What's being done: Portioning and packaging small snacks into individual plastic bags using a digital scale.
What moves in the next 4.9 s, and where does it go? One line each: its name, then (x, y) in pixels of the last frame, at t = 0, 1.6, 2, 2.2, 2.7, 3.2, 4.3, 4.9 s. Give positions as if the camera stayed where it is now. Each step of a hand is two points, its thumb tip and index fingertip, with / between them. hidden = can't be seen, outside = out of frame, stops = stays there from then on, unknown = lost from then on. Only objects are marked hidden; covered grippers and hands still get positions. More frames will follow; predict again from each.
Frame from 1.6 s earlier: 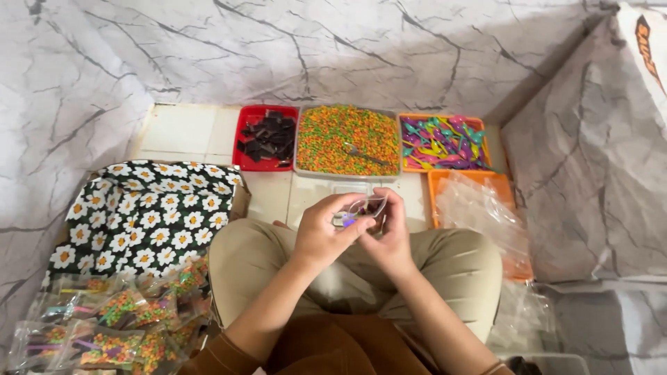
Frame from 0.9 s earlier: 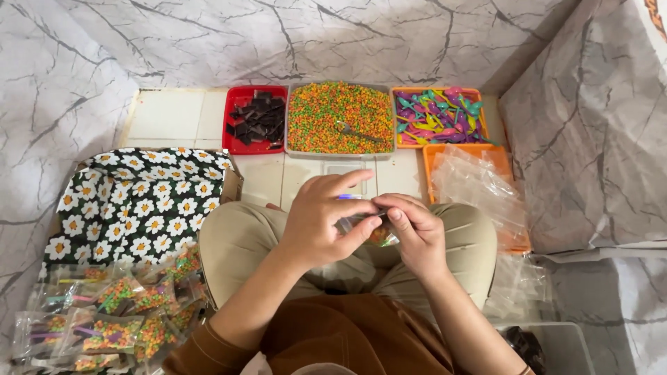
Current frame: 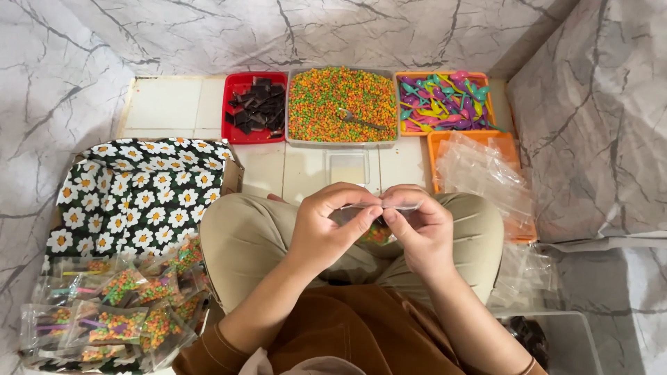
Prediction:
clear snack bag with purple spoon: (377, 224) (36, 253) (1, 329) (48, 314) hidden hidden hidden hidden
clear zip bag: hidden hidden hidden hidden hidden hidden (478, 176) (493, 151)
left hand: (379, 212)/(378, 203) (10, 269)/(3, 264) outside outside/(1, 330) (14, 270)/(4, 268) (331, 175)/(331, 174) (325, 177)/(325, 175) (335, 176)/(335, 172)

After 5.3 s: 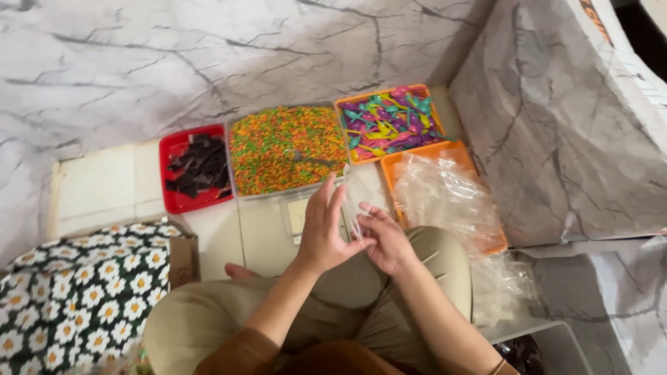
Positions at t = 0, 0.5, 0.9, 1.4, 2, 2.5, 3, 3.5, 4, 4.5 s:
clear zip bag: (352, 217) (330, 232) (327, 248) (353, 213) (349, 146) (355, 136) (345, 156) (246, 186) (240, 168) (245, 172)
small yellow plastic spoon: hidden hidden hidden hidden (371, 155) (370, 149) (344, 160) (291, 166) (240, 173) (244, 177)
left hand: (375, 238)/(343, 184) (339, 249)/(333, 210) (312, 254)/(312, 226) (357, 232)/(353, 198) (359, 150)/(352, 133) (367, 147)/(353, 118) (358, 175)/(340, 141) (258, 187)/(245, 171) (256, 165)/(236, 156) (263, 174)/(235, 159)
right hand: (361, 216)/(362, 205) (342, 244)/(336, 237) (340, 265)/(339, 244) (364, 216)/(360, 211) (381, 146)/(381, 146) (381, 133)/(379, 128) (360, 161)/(360, 146) (341, 172)/(344, 168) (323, 152)/(329, 150) (302, 148)/(296, 151)

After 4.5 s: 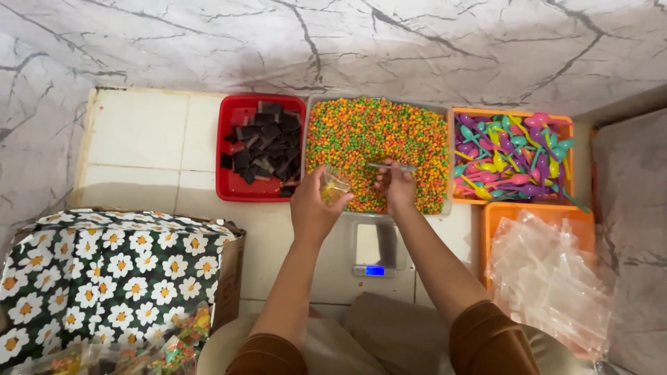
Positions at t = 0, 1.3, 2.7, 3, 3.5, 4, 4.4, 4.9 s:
clear zip bag: (332, 187) (339, 182) (335, 181) (336, 180) (343, 184) (347, 185) (334, 178) (341, 182)
metal spoon: (389, 167) (406, 179) (420, 166) (402, 185) (407, 168) (394, 161) (412, 173) (406, 172)
small yellow plastic spoon: (329, 193) (334, 184) (333, 178) (334, 178) (339, 183) hidden hidden hidden
left hand: (354, 196)/(323, 167) (360, 192)/(328, 160) (359, 188)/(325, 159) (357, 189)/(325, 160) (364, 193)/(335, 162) (367, 198)/(337, 162) (347, 181)/(332, 163) (361, 190)/(333, 161)
right hand: (396, 163)/(386, 161) (415, 179)/(404, 176) (435, 169)/(425, 167) (407, 184)/(397, 180) (437, 165)/(422, 166) (416, 151)/(403, 158) (426, 175)/(417, 173) (430, 174)/(416, 172)

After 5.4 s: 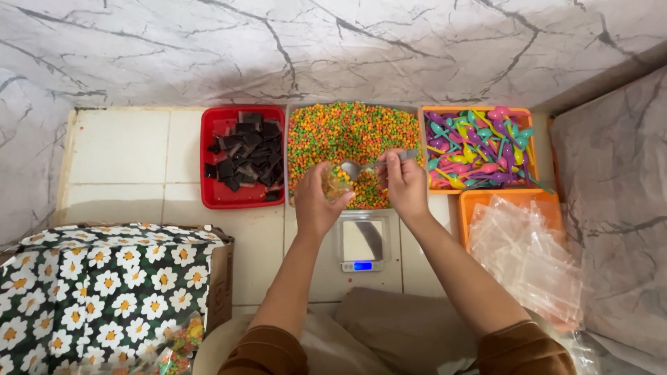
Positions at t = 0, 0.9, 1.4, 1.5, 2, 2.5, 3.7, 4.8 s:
clear zip bag: (338, 182) (338, 197) (377, 258) (386, 270) (390, 292) (354, 238) (354, 238) (337, 243)
metal spoon: (373, 164) (393, 177) stops
small yellow plastic spoon: hidden (342, 209) (375, 256) (371, 253) (357, 243) (349, 236) (349, 232) hidden
left hand: (355, 196)/(328, 164) (322, 186)/(322, 152) (370, 258)/(383, 201) (377, 278)/(378, 209) (377, 266)/(371, 260) (335, 228)/(328, 226) (291, 220)/(289, 219) (346, 266)/(334, 230)
right hand: (393, 153)/(381, 162) (417, 190)/(436, 193) (388, 222)/(384, 213) (395, 235)/(394, 228) (407, 267)/(423, 239) (457, 244)/(459, 231) (451, 248)/(449, 238) (330, 254)/(357, 214)

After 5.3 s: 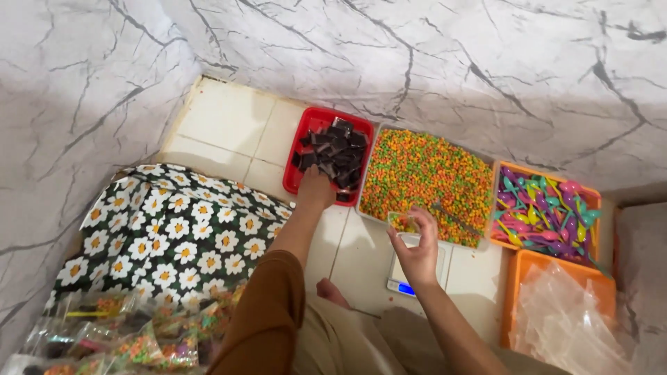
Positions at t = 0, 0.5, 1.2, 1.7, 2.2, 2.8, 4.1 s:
clear zip bag: (403, 223) (394, 219) (392, 212) (393, 213) (391, 225) (406, 284) outside
dark chocolate piece: hidden hidden hidden hidden (387, 219) (404, 281) hidden
left hand: (332, 193)/(320, 177) (318, 184)/(313, 172) (315, 175)/(315, 162) (314, 176)/(312, 163) (376, 224)/(383, 213) (401, 280)/(401, 245) outside
right hand: (389, 229)/(410, 212) (381, 225)/(399, 209) (378, 219)/(397, 200) (379, 218)/(398, 201) (376, 228)/(394, 204) (397, 295)/(405, 271) outside

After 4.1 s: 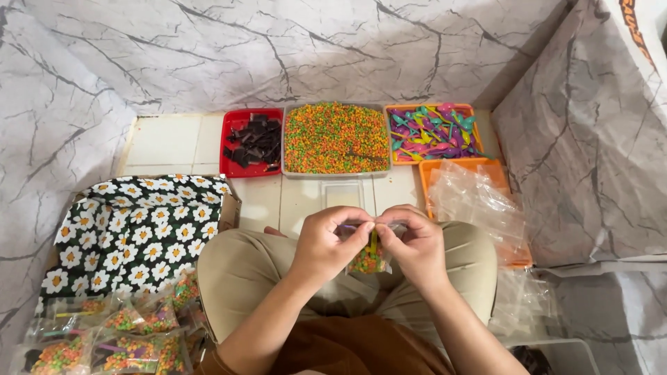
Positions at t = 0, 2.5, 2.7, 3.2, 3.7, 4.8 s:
left hand: (371, 229)/(371, 222) (100, 288)/(77, 276) (243, 201)/(241, 191) (334, 201)/(327, 207) (328, 191)/(326, 193) (385, 241)/(398, 174)
right hand: (374, 230)/(378, 224) (470, 192)/(476, 193) (479, 210)/(483, 210) (492, 240)/(490, 237) (468, 234)/(475, 211) (394, 214)/(390, 211)

